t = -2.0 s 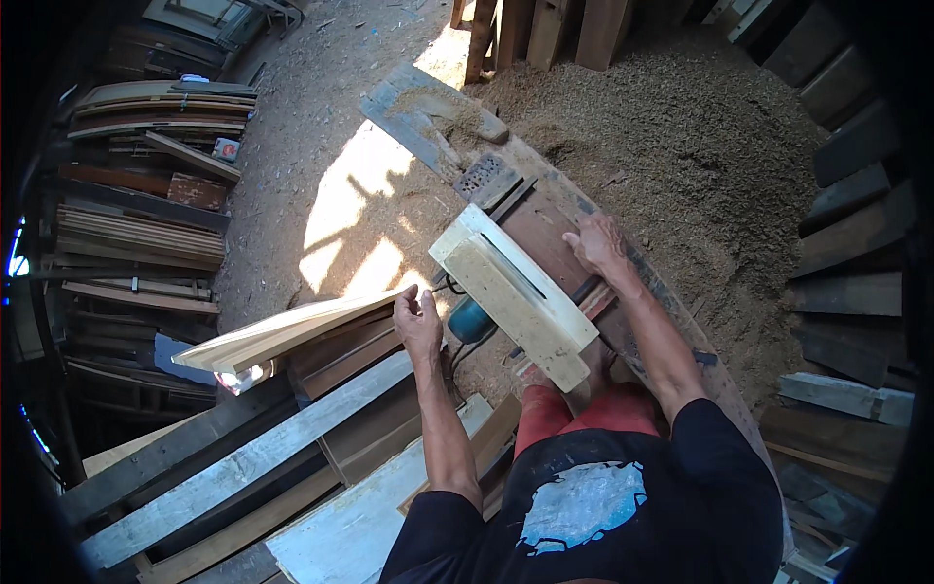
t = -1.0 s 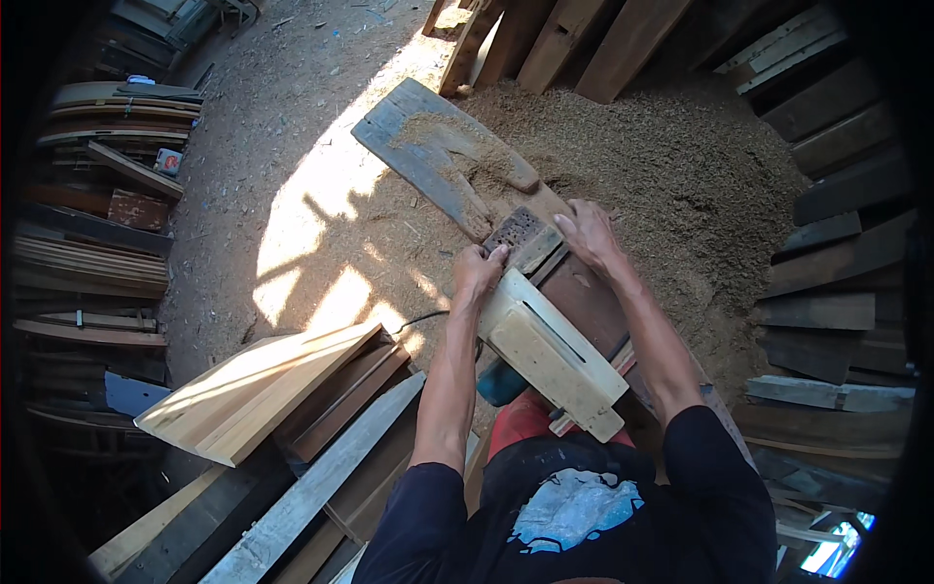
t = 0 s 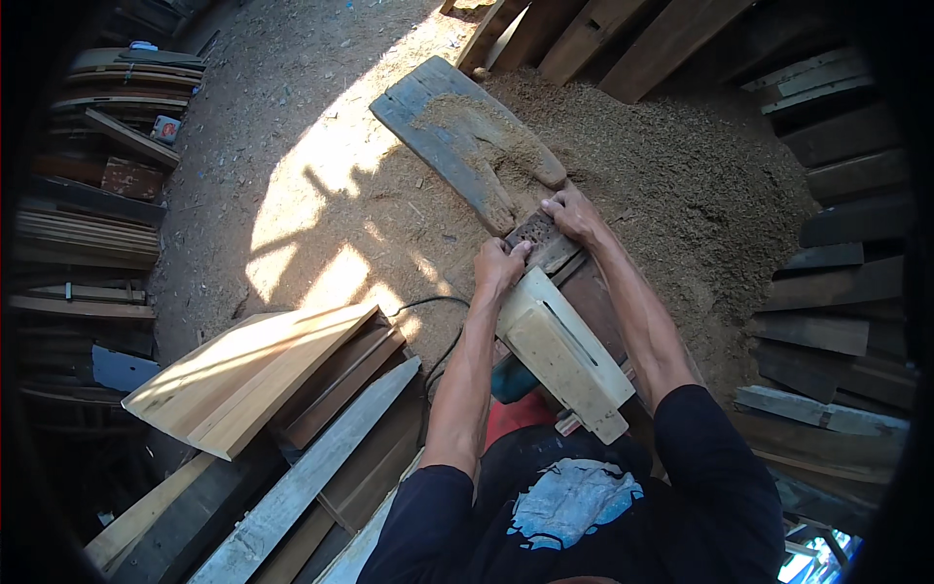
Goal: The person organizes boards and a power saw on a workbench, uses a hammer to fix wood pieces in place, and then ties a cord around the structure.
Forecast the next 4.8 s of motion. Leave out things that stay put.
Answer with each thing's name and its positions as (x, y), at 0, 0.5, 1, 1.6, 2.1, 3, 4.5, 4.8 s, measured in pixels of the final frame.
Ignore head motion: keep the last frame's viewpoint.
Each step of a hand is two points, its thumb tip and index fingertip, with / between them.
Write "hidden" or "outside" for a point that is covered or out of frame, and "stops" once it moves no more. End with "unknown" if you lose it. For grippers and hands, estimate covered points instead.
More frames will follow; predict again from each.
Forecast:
hammer with wooden handle: hidden hidden hidden hidden (721, 318) (645, 275) (561, 240) (571, 231)
left hand: (527, 244)/(510, 260) (525, 243)/(510, 256) (520, 249)/(506, 263) (518, 244)/(510, 256) (504, 234)/(493, 249) (519, 243)/(508, 248) (519, 243)/(504, 246) (528, 243)/(512, 245)
right hand: (543, 202)/(552, 209) (545, 201)/(549, 206) (541, 205)/(548, 210) (541, 202)/(546, 212) (710, 327)/(714, 325) (656, 319)/(673, 277) (587, 277)/(579, 239) (597, 277)/(594, 239)

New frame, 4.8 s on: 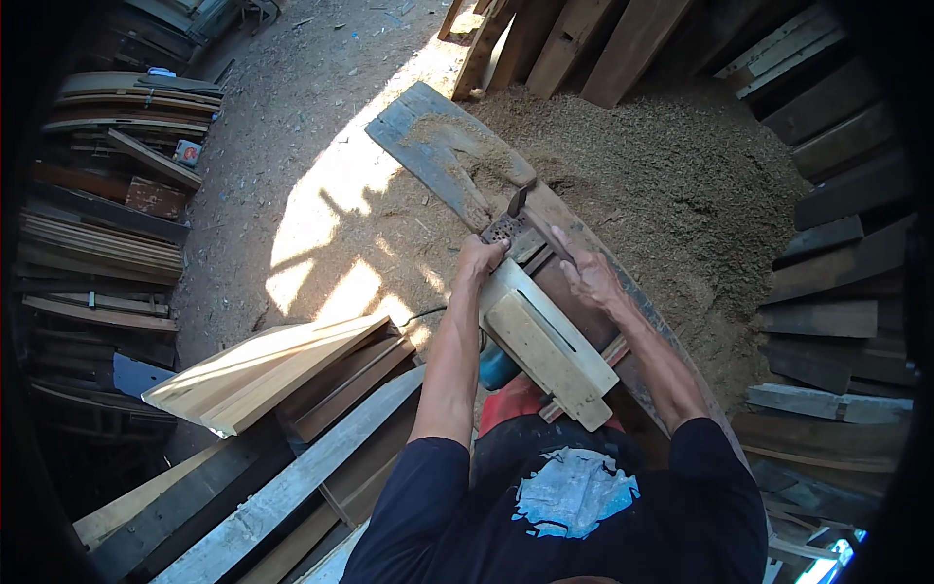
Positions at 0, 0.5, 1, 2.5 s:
hammer with wooden handle: (544, 228) (655, 284) (655, 319) (502, 468)
teal power saw in wooden table jig: (550, 317) (548, 315) (528, 316) (528, 316)
left hand: (508, 244)/(495, 248) (497, 236)/(491, 249) (432, 314)/(424, 312) (572, 518)/(579, 514)
right hand: (568, 267)/(561, 231) (651, 319)/(654, 311) (650, 340)/(661, 332) (519, 471)/(525, 464)

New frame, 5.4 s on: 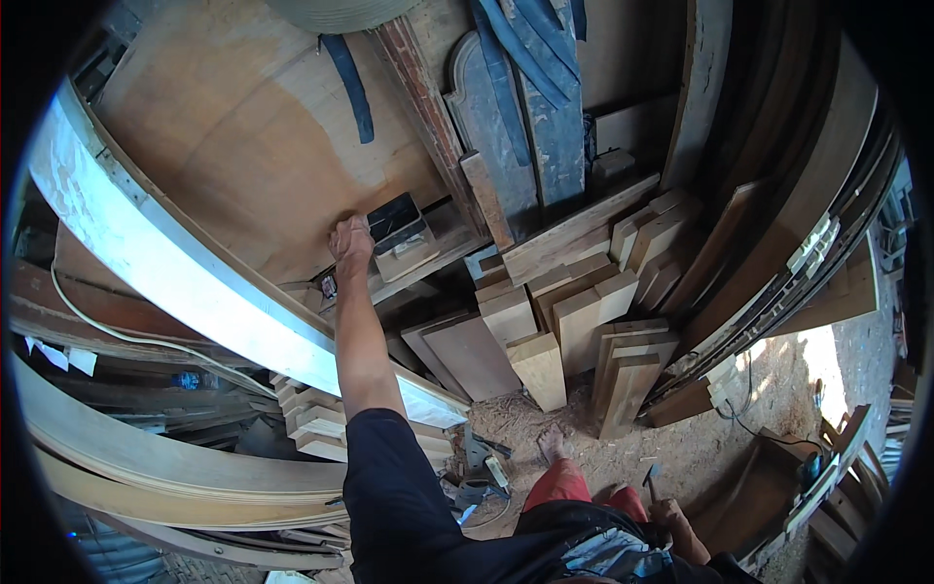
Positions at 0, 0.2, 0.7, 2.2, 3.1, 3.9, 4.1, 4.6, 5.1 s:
hammer with wooden handle: hidden hidden (681, 464) (814, 537) (824, 519) (832, 493) (834, 493) (840, 496) (841, 501)
small metal nail: (368, 226) (368, 230) hidden (837, 464) (829, 467) (829, 471) (829, 470) stops
left hand: (365, 229)/(362, 223) (371, 238)/(371, 233) (643, 445)/(641, 450) (838, 463)/(837, 462) (830, 466)/(831, 465) (829, 470)/(830, 471) (830, 470)/(830, 470) (830, 463)/(831, 463) (827, 462)/(825, 464)

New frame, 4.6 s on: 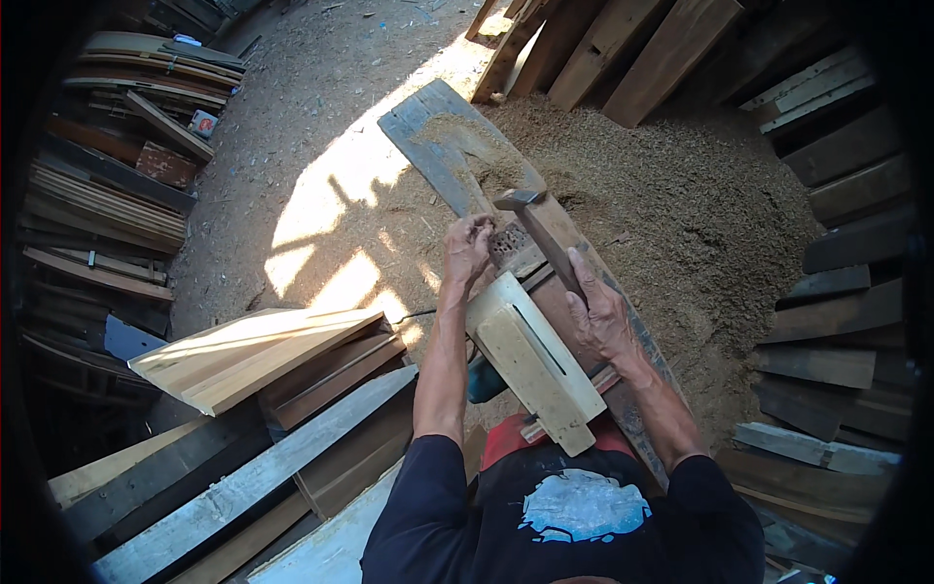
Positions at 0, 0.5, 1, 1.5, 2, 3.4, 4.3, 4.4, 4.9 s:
hammer with wooden handle: (550, 245) (549, 271) (537, 269) (545, 254) (539, 240) (547, 255) (551, 268) (548, 271) (664, 296)
left hand: (492, 233)/(494, 225) (491, 239)/(498, 231) (496, 237)/(502, 228) (490, 235)/(499, 227) (490, 239)/(496, 231) (495, 237)/(502, 230) (490, 240)/(501, 228) (489, 243)/(499, 229) (449, 289)/(448, 290)
right hand: (572, 295)/(574, 251) (571, 293)/(574, 250) (579, 287)/(581, 249) (580, 281)/(578, 242) (571, 284)/(574, 240) (580, 286)/(582, 254) (577, 284)/(577, 251) (571, 288)/(571, 253) (650, 318)/(651, 304)

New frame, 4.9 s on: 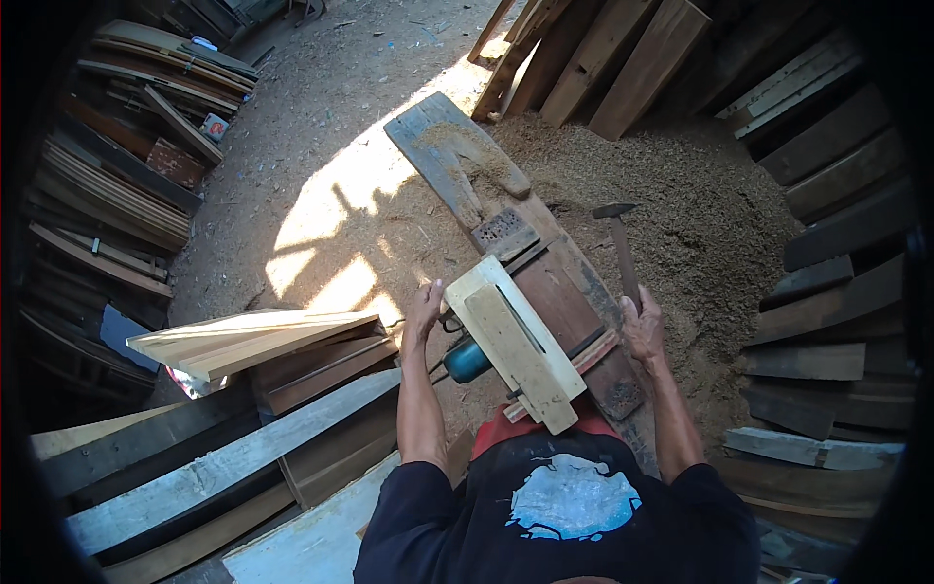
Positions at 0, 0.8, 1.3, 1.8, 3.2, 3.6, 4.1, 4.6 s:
hammer with wooden handle: (625, 258) (684, 360) (663, 437) stops
left hand: (438, 279)/(438, 283) (407, 325)/(429, 329) (448, 347)/(439, 351) (507, 404)/(498, 378) (511, 415)/(503, 385) (500, 400)/(484, 379) (483, 296)/(443, 287) (482, 294)/(451, 287)
right hand: (624, 299)/(625, 288) (677, 390)/(685, 380) (660, 467)/(673, 456) (627, 418)/(629, 414) (529, 378)/(521, 384) (518, 379)/(510, 385) (509, 382)/(502, 388) (519, 389)/(512, 394)

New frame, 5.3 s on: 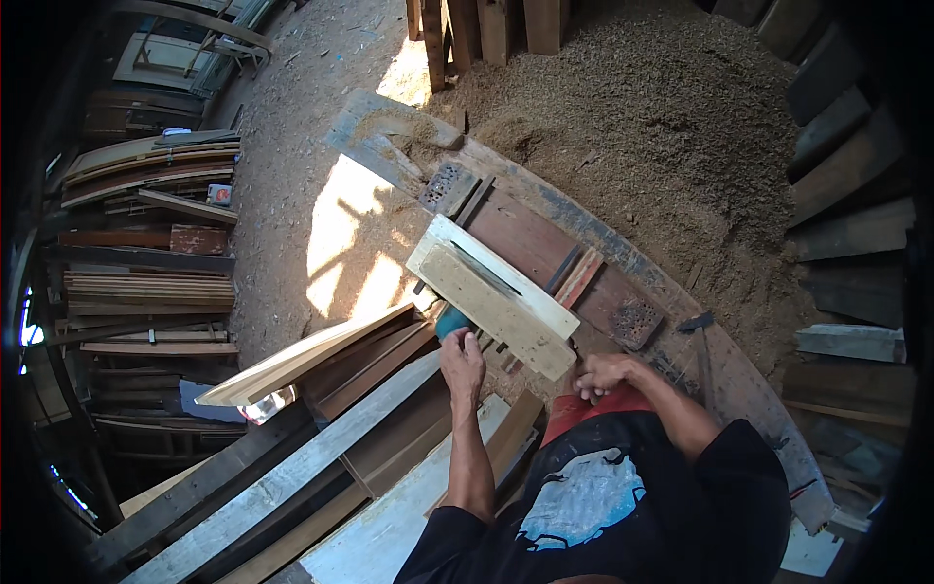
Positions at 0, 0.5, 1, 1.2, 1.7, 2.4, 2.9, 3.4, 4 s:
left hand: (470, 334)/(464, 330) (517, 368)/(499, 348) (483, 369)/(487, 372) (482, 371)/(485, 372) (480, 382)/(479, 388) (492, 369)/(492, 368) (524, 381)/(504, 350) (526, 369)/(507, 352) (503, 345)/(508, 347)
right hand: (579, 384)/(582, 388) (584, 261)/(585, 234) (578, 261)/(576, 248) (581, 259)/(577, 248) (580, 265)/(578, 250) (581, 257)/(582, 242) (544, 381)/(544, 314) (549, 369)/(546, 308) (579, 369)/(576, 375)

